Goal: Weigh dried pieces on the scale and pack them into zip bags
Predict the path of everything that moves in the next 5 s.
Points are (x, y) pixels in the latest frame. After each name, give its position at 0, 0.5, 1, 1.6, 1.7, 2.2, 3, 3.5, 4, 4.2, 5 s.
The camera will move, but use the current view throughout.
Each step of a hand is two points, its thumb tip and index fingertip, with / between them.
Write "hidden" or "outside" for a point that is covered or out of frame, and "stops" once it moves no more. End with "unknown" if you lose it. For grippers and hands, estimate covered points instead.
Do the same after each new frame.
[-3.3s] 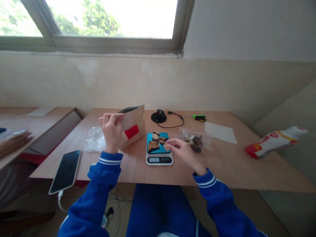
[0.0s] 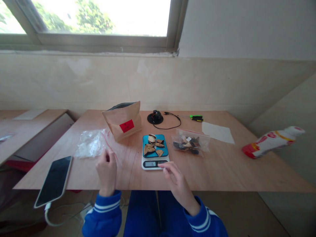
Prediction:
clear zip bag: (107, 145) (144, 162) (133, 161) (140, 154) (140, 154) (141, 155) (141, 156) (141, 154) (138, 154) (135, 157) (135, 159)
handful of dried brown slices: (159, 146) (159, 146) (159, 146) (159, 145) (159, 145) (161, 145) (165, 145) (148, 147) (141, 161) (136, 166) (136, 167)
left hand: (111, 152)/(112, 159) (142, 162)/(145, 175) (127, 160)/(127, 177) (136, 149)/(135, 163) (136, 150)/(134, 164) (137, 151)/(136, 165) (137, 151)/(137, 165) (142, 152)/(145, 160) (135, 154)/(137, 162) (128, 154)/(130, 166) (129, 155)/(130, 168)
right hand: (165, 170)/(158, 168) (146, 163)/(145, 163) (159, 151)/(161, 140) (158, 148)/(159, 141) (158, 148)/(157, 141) (159, 147)/(158, 144) (164, 144)/(163, 142) (143, 149)/(145, 144) (139, 162)/(129, 154) (151, 144)/(145, 137) (149, 152)/(151, 143)

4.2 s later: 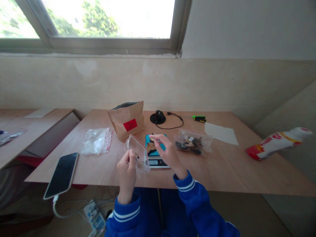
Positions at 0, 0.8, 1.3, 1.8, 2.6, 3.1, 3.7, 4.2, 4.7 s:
clear zip bag: (138, 155) (138, 156) (141, 158) (141, 158) (142, 157) (150, 151) (163, 153) (161, 156) (165, 159)
handful of dried brown slices: (139, 163) (139, 164) (142, 166) (143, 168) (144, 164) (151, 157) (163, 161) (161, 165) (164, 168)
handful of dried slices with a round pale piece: (152, 145) (157, 143) (149, 142) (146, 145) (141, 155) (152, 149) (164, 154) (165, 154) (170, 160)
left hand: (132, 152)/(133, 163) (132, 152)/(133, 165) (136, 153)/(138, 165) (135, 152)/(138, 165) (134, 152)/(138, 164) (141, 152)/(146, 161) (151, 147)/(156, 145) (143, 144)/(147, 149) (148, 149)/(149, 150)
right hand: (154, 142)/(148, 136) (151, 151)/(153, 142) (144, 148)/(147, 140) (145, 146)/(142, 143) (144, 149)/(141, 145) (158, 154)/(158, 150) (176, 151)/(172, 151) (178, 151)/(173, 151) (184, 151)/(180, 151)

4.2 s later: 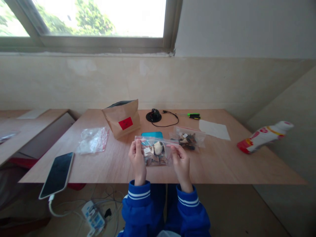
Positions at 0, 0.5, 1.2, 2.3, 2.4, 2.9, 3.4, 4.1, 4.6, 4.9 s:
clear zip bag: (156, 151) (159, 154) (159, 154) (159, 154) (159, 154) (163, 156) (159, 156) (158, 154) stops
handful of dried brown slices: (155, 159) (157, 162) (156, 159) (156, 157) (156, 157) (160, 160) (158, 160) (158, 158) (158, 154) (157, 154)
handful of dried slices with a round pale piece: (159, 149) (162, 154) (164, 153) (166, 153) (166, 153) (170, 156) (166, 158) (167, 154) (168, 150) (167, 150)
left hand: (138, 141)/(142, 145) (143, 145)/(144, 146) (142, 145)/(145, 146) (141, 146)/(143, 148) (141, 146)/(143, 148) (148, 148)/(149, 149) (146, 147)/(147, 149) (151, 146)/(151, 147) (151, 149)/(151, 148) (149, 147)/(149, 146)
right hand: (172, 147)/(167, 147) (177, 146)/(174, 146) (179, 145)/(175, 146) (179, 146)/(176, 146) (177, 147)/(174, 147) (180, 147)/(177, 149) (171, 152)/(169, 152) (170, 146)/(169, 144) (174, 141)/(171, 146) (172, 140)/(170, 145)

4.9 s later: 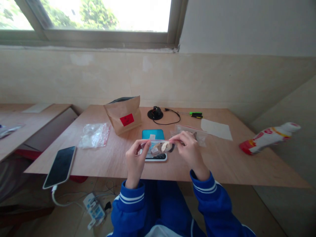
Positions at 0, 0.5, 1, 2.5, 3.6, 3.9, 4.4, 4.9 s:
clear zip bag: (159, 149) (159, 148) (159, 147) (157, 146) (161, 149) (161, 149) (173, 150) (197, 149)
handful of dried brown slices: (157, 151) (159, 152) (157, 151) hidden hidden (157, 153) (171, 153) (195, 155)
handful of dried slices with a round pale piece: (167, 147) (167, 147) (165, 147) (160, 146) (164, 149) (167, 146) (180, 148) (201, 146)
left hand: (150, 144)/(149, 143) (154, 142)/(154, 141) (158, 141)/(157, 141) (152, 142)/(152, 144) (156, 143)/(158, 146) (155, 144)/(156, 143) (162, 142)/(164, 143) (130, 114)/(131, 103)
right hand: (173, 138)/(170, 143) (166, 138)/(165, 142) (163, 140)/(163, 142) (158, 139)/(159, 142) (162, 139)/(162, 144) (172, 137)/(166, 139) (190, 141)/(180, 142) (199, 134)/(199, 126)

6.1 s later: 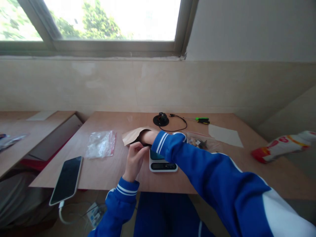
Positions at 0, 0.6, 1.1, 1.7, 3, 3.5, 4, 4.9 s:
few small dried brown pieces: hidden hidden hidden (144, 142) (168, 151) stops
left hand: (144, 150)/(150, 148) (143, 153)/(148, 149) (142, 154)/(138, 152) (140, 150)/(131, 152) (135, 144)/(138, 139) (139, 152)/(144, 150) (137, 153)/(139, 149) (134, 150)/(132, 144)

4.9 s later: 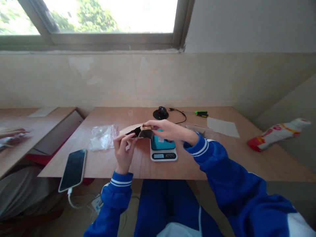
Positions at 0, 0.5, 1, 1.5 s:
brown paper pouch with red label: (135, 133) (139, 121) stops
bunch of dried tan slices: (146, 132) (157, 112) (159, 142) (159, 143)
left hand: (135, 140)/(133, 134) (134, 114)/(131, 108) (131, 122)/(128, 110) (118, 137)/(118, 131)
right hand: (150, 132)/(141, 128) (156, 117)/(154, 109) (163, 145)/(156, 143) (173, 150)/(165, 149)

